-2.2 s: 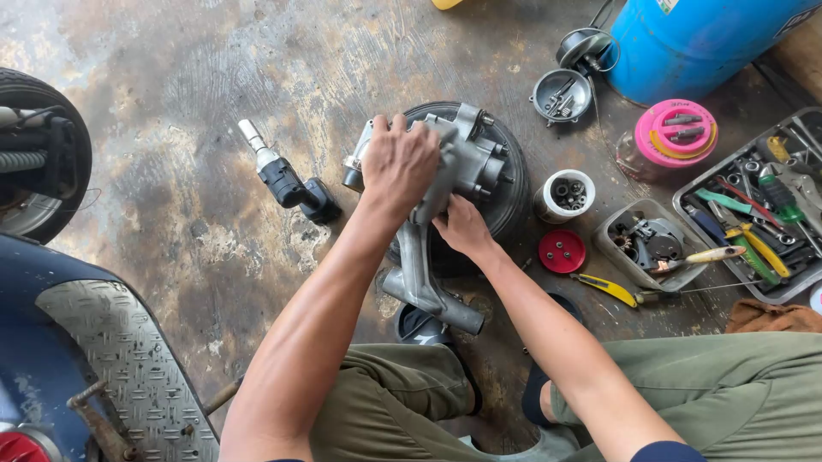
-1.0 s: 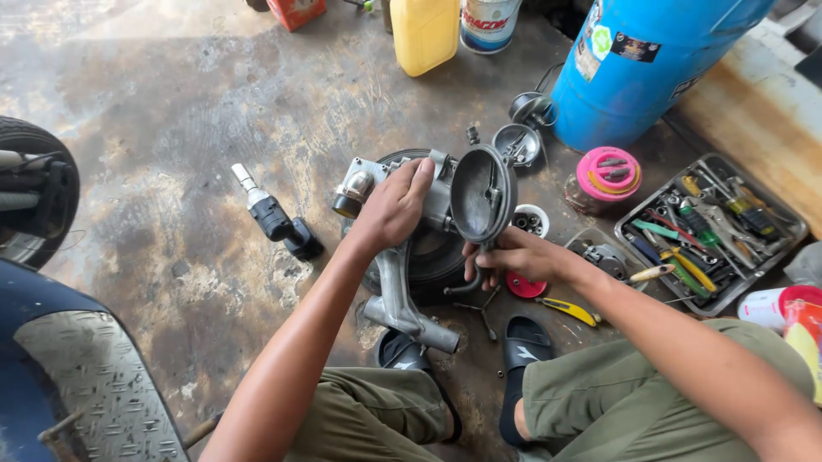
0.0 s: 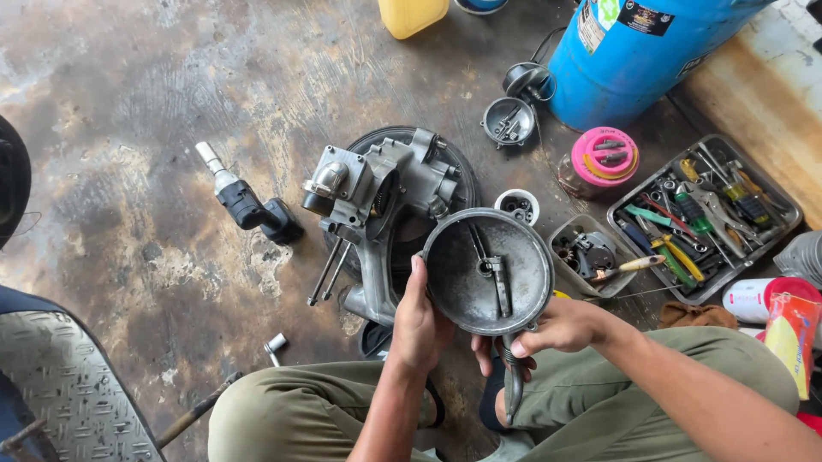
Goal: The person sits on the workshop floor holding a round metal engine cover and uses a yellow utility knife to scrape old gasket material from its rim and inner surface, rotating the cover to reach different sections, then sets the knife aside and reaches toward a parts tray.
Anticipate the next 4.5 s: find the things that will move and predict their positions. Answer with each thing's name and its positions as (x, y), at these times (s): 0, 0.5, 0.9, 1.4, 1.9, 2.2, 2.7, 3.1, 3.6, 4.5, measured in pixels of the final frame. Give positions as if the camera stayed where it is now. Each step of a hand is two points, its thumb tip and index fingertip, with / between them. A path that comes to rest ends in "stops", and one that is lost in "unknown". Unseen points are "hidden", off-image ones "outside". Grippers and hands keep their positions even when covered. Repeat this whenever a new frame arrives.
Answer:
round metal engine cover with lever: (487, 272) (481, 272) (486, 272) (485, 269) (480, 275) (474, 287) (440, 273) (441, 275) (454, 269) (448, 271)
yellow utility knife: (555, 299) (555, 299) (555, 299) (555, 299) (555, 299) (555, 299) (555, 299) (555, 299) (561, 274) (574, 214)
left hand: (418, 258)/(473, 247) (410, 262)/(471, 260) (400, 267)/(462, 261) (407, 267)/(458, 258) (402, 269)/(459, 270) (396, 281)/(450, 264) (378, 277)/(406, 252) (378, 276)/(409, 254) (380, 272)/(417, 250) (381, 268)/(426, 243)
right hand: (523, 351)/(481, 345) (514, 344)/(474, 335) (511, 338)/(519, 354) (503, 338)/(512, 355) (502, 349)/(495, 367) (511, 367)/(471, 363) (554, 258)/(543, 249) (539, 297)/(546, 286) (559, 290)/(565, 295) (582, 217)/(595, 185)

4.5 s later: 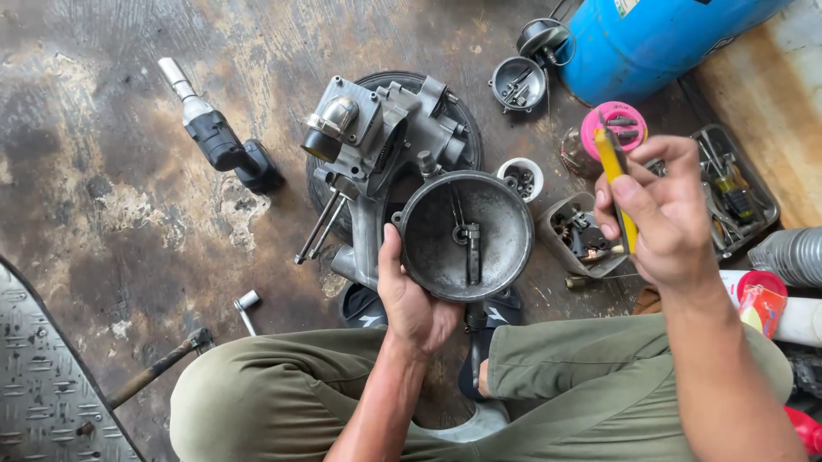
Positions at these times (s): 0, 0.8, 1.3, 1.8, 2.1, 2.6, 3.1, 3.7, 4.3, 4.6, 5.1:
round metal engine cover with lever: (465, 236) (478, 234) (472, 235) (494, 250) (494, 256) (487, 254) (504, 262) (488, 257) (489, 259) (486, 252) (475, 239)
yellow utility knife: (616, 186) (637, 266) (620, 291) (668, 258) (636, 282) (551, 280) (612, 260) (612, 281) (603, 286) (611, 284) (614, 318)
left hand: (389, 227)/(442, 203) (400, 229)/(466, 205) (395, 232)/(472, 209) (410, 233)/(489, 225) (419, 235)/(490, 231) (420, 233)/(487, 231) (436, 236)/(499, 240) (424, 233)/(485, 233) (424, 236)/(486, 235) (420, 232)/(486, 233) (403, 233)/(474, 231)
right hand: (620, 190)/(642, 155) (612, 269)/(604, 223) (575, 291)/(573, 257) (580, 289)/(577, 264) (559, 284)/(560, 239) (516, 309)/(515, 260) (565, 233)/(553, 205) (548, 309)/(539, 282) (542, 315)/(530, 288) (544, 306)/(535, 280) (541, 311)/(530, 291)

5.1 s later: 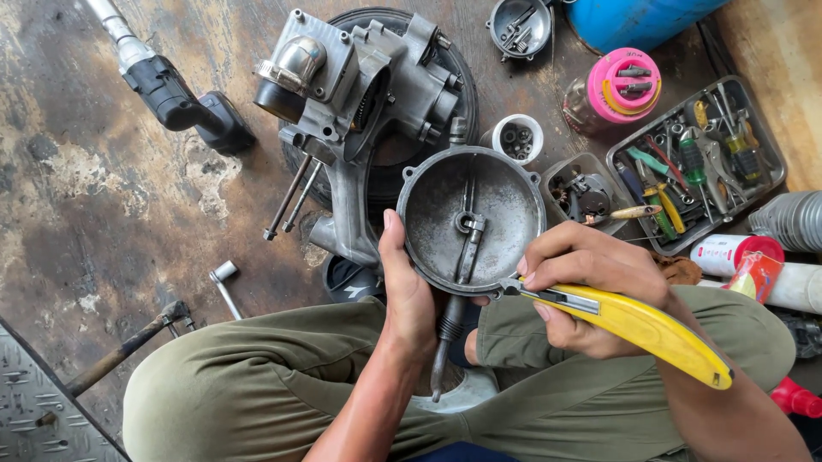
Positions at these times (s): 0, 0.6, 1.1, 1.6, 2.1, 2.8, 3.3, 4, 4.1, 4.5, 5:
round metal engine cover with lever: (470, 221) (471, 241) (469, 239) (471, 240) (457, 218) (454, 229) (454, 225) (454, 222) (455, 221) (464, 222) (489, 234)
yellow utility knife: (629, 322) (675, 322) (665, 301) (641, 317) (638, 306) (612, 325) (632, 320) (619, 330) (614, 332) (586, 348) (600, 312)
left hand: (386, 212)/(468, 210) (399, 293)/(444, 218) (398, 284)/(434, 219) (398, 282)/(436, 223) (377, 241)/(429, 198) (373, 232)/(435, 208) (370, 229)/(433, 205) (367, 227)/(433, 204) (364, 225)/(430, 198) (376, 215)/(442, 202) (428, 198)/(488, 229)
right hand: (541, 306)/(533, 286) (576, 296)/(589, 275) (568, 276)/(578, 251) (548, 304)/(553, 280) (544, 285)/(553, 264) (530, 290)/(534, 289) (543, 284)/(553, 279) (524, 298)/(536, 288) (521, 305)/(528, 293) (505, 315)/(509, 305) (518, 304)/(521, 288)

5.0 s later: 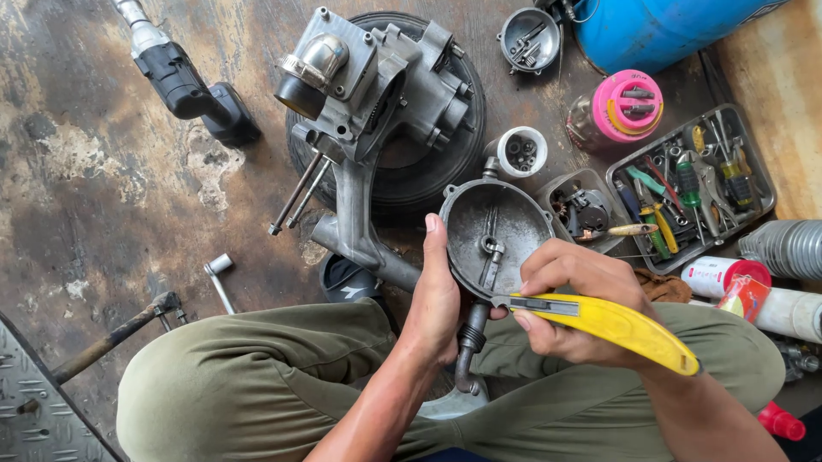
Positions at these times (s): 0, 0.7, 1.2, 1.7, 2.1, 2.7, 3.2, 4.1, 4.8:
yellow utility knife: (606, 322) (622, 333) (593, 334) (596, 322) (596, 313) (590, 309) (593, 311) (590, 319) (588, 325)
left hand: (439, 200)/(493, 235) (436, 206)/(482, 238) (434, 201)/(486, 237) (437, 205)/(485, 239) (443, 207)/(490, 239) (450, 216)/(483, 235) (451, 216)/(481, 232) (460, 218)/(477, 235) (458, 218)/(475, 232)
right hand: (525, 311)/(528, 295) (523, 307)/(538, 298) (510, 309)/(516, 298) (516, 309)/(518, 290) (516, 307)/(520, 288) (511, 300)/(515, 277) (511, 304)/(517, 280) (511, 305)/(505, 282) (511, 304)/(502, 289)

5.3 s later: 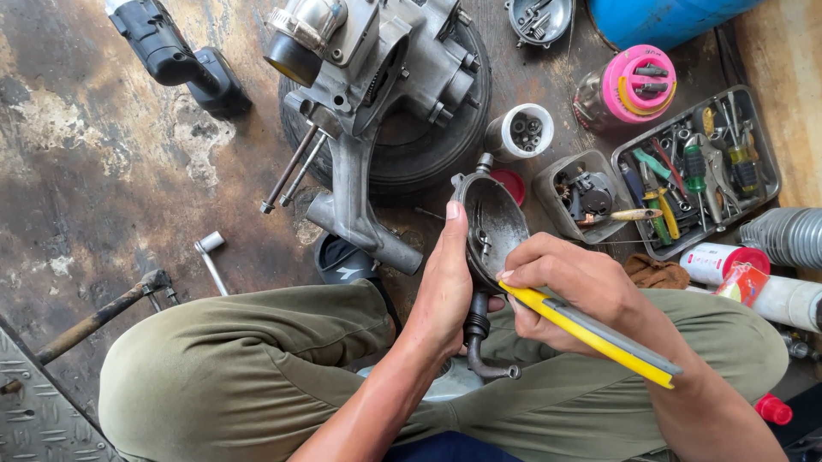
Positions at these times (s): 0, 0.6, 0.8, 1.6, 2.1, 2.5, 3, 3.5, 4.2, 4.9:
yellow utility knife: (591, 332) (606, 311) (596, 315) (595, 320) (595, 316) (596, 309) (581, 320) (583, 306) stops
left hand: (461, 201)/(476, 215) (444, 207)/(489, 211) (440, 207)/(487, 212) (449, 193)/(473, 209) (438, 205)/(484, 209) (441, 207)/(489, 215) (446, 197)/(458, 213) (448, 195)/(474, 222) (447, 193)/(481, 234) (451, 194)/(483, 233)
right hand: (516, 297)/(507, 287) (526, 301)/(520, 272) (521, 300)/(514, 274) (517, 295)/(506, 279) (521, 296)/(505, 275) (520, 295)/(509, 271) (509, 292)/(496, 284) (513, 292)/(496, 283) (518, 297)/(500, 289) (515, 299)/(500, 288)

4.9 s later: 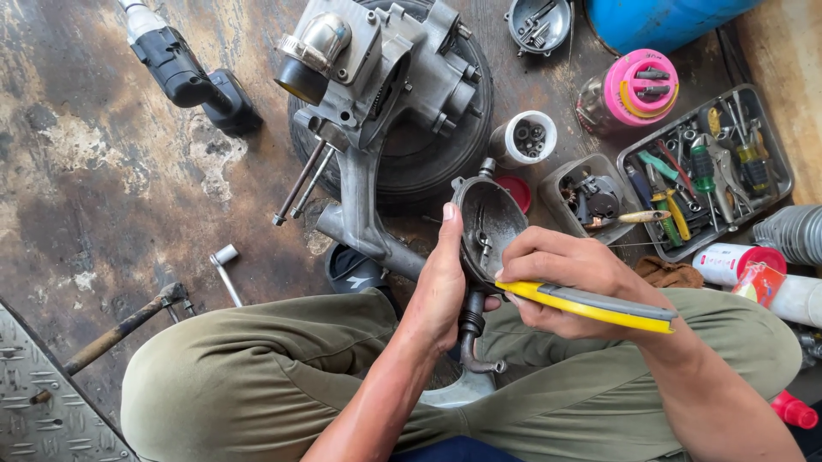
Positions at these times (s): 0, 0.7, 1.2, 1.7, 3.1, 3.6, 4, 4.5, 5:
yellow utility knife: (586, 304) (582, 300) (583, 299) (586, 297) (591, 294) (594, 290) (594, 304) (579, 319) (562, 333)
left hand: (454, 199)/(488, 235) (462, 204)/(482, 218) (463, 205)/(484, 220) (466, 210)/(482, 218) (465, 223)/(482, 217) (473, 221)/(495, 247) (473, 224)/(496, 248) (470, 223)/(492, 216) (467, 224)/(476, 201)
right hand: (519, 296)/(504, 286) (510, 288)/(501, 273) (513, 290)/(502, 274) (513, 288)/(504, 275) (508, 283)/(509, 270) (506, 283)/(510, 266) (509, 286)/(515, 258) (502, 285)/(510, 262) (494, 287)/(497, 266)

